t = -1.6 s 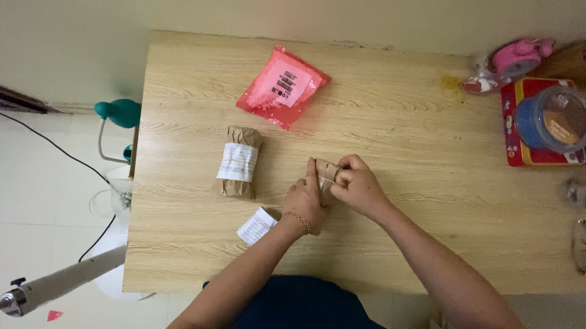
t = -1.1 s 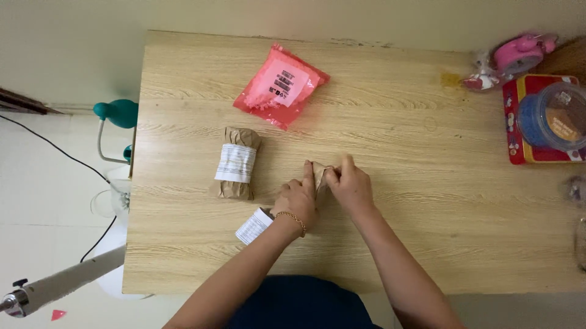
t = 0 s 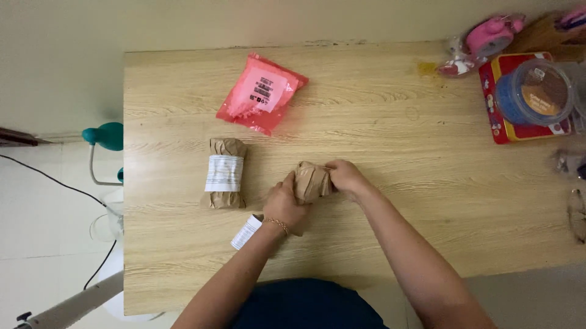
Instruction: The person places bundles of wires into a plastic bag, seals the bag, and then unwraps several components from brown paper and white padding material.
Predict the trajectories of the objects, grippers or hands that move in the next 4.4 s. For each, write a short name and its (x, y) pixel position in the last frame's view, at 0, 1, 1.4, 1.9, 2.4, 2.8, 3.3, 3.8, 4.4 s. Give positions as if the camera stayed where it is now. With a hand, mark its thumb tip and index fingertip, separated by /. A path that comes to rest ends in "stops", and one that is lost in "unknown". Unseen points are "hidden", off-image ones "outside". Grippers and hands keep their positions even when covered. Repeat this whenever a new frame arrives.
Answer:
bundle of yellow wires: hidden hidden hidden hidden hidden hidden (288, 202) (295, 199) (335, 174)
crumpled brown paper wrapper: (311, 183) (302, 179) (331, 197) (296, 185) (297, 182) (294, 185) (283, 183) (284, 170) (262, 160)
long brown paper wrapper: hidden (298, 223) (309, 237) (303, 226) (302, 221) (294, 221) (302, 228) (310, 228) (326, 199)
thin rubber band: (322, 172) (318, 174) (323, 169) (358, 149) (386, 133) (405, 122) stops
left hand: (315, 204)/(291, 168) (314, 196)/(300, 165) (323, 222)/(326, 171) (308, 190)/(301, 180) (310, 203)/(272, 163) (298, 176)/(296, 163) (273, 161)/(273, 162) (276, 167)/(270, 148) (248, 152)/(240, 143)
right hand: (325, 171)/(324, 167) (326, 167)/(315, 152) (329, 151)/(317, 144) (362, 126)/(366, 127) (421, 105)/(414, 98) (363, 150)/(369, 132) (289, 220)/(315, 172) (297, 221)/(324, 166) (330, 189)/(334, 170)

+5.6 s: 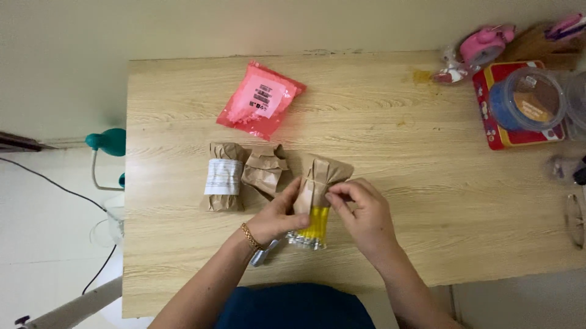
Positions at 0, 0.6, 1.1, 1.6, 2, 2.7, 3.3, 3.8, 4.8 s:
bundle of yellow wires: (314, 216) (308, 225) (308, 233) (307, 231) (307, 228) (304, 232) (295, 226) (298, 220) (289, 223)
long brown paper wrapper: (321, 183) (311, 185) (310, 190) (305, 186) (305, 182) (306, 184) (302, 178) (305, 179) (312, 174)
thin rubber band: (316, 182) (305, 192) (311, 196) (308, 190) (309, 186) (310, 191) (306, 168) (314, 170) (322, 171)
left hand: (308, 217)/(303, 178) (315, 205)/(310, 192) (318, 212)/(305, 199) (316, 208)/(299, 195) (316, 203)/(296, 192) (315, 203)/(293, 186) (307, 201)/(279, 153) (308, 202)/(280, 159) (321, 196)/(291, 155)
right hand: (330, 198)/(331, 192) (321, 202)/(323, 195) (323, 201)/(330, 193) (319, 196)/(326, 190) (321, 193)/(326, 186) (320, 208)/(321, 198) (316, 164)/(313, 152) (327, 163)/(323, 153) (336, 164)/(328, 157)

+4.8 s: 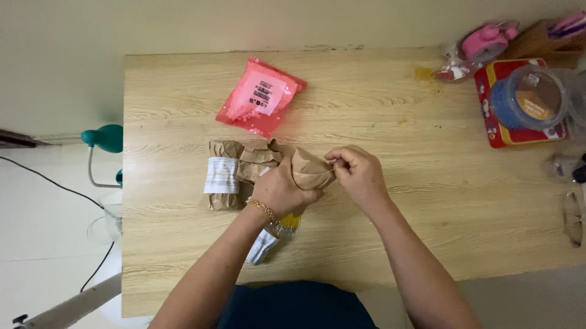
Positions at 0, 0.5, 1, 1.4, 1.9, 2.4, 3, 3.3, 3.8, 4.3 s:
bundle of yellow wires: (288, 222) (274, 225) (275, 221) (283, 229) (262, 189) (305, 215) (306, 213) (315, 219) (323, 217) (326, 202)
long brown paper wrapper: (311, 172) (305, 178) (313, 179) (324, 200) (324, 191) (293, 179) (299, 176) (309, 189) (321, 180) (308, 152)
thin rubber band: (322, 169) (307, 169) (315, 161) hidden hidden hidden (381, 117) stops
left hand: (321, 194)/(290, 153) (313, 207)/(303, 181) (313, 207)/(293, 171) (318, 231)/(321, 175) (314, 214)/(315, 163) (306, 181)/(299, 172) (307, 177)/(291, 158) (305, 169)/(306, 155) (323, 216)/(333, 180) (286, 133)/(292, 135)
right hand: (336, 162)/(328, 156) (309, 160)/(306, 151) (316, 154)/(315, 148) (335, 194)/(332, 192) (335, 158)/(333, 163) (379, 138)/(383, 144) (311, 224)/(306, 184) (323, 228)/(311, 197) (335, 222)/(316, 192) (342, 225)/(322, 201)

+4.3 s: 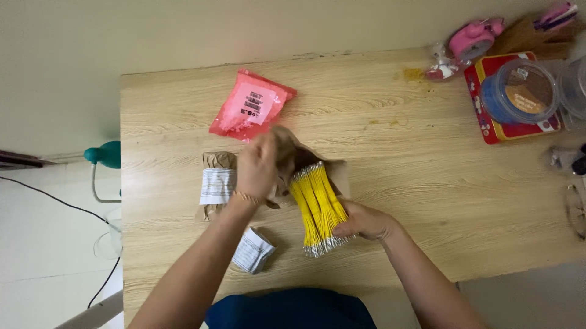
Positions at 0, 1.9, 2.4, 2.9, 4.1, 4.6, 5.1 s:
bundle of yellow wires: (320, 208) (345, 106) (339, 78) (323, 73) (315, 77) stops
crumpled brown paper wrapper: (279, 189) (279, 189) (279, 189) (279, 189) (279, 189) (277, 156) (261, 198)
long brown paper wrapper: (298, 160) hidden hidden (135, 222) (201, 245) (220, 236) (237, 248)
right hand: (335, 231)/(317, 207) (332, 86)/(332, 95) (337, 53)/(324, 65) (308, 73)/(330, 58) (263, 196)/(247, 146) (284, 151)/(290, 145) (262, 182)/(256, 185)

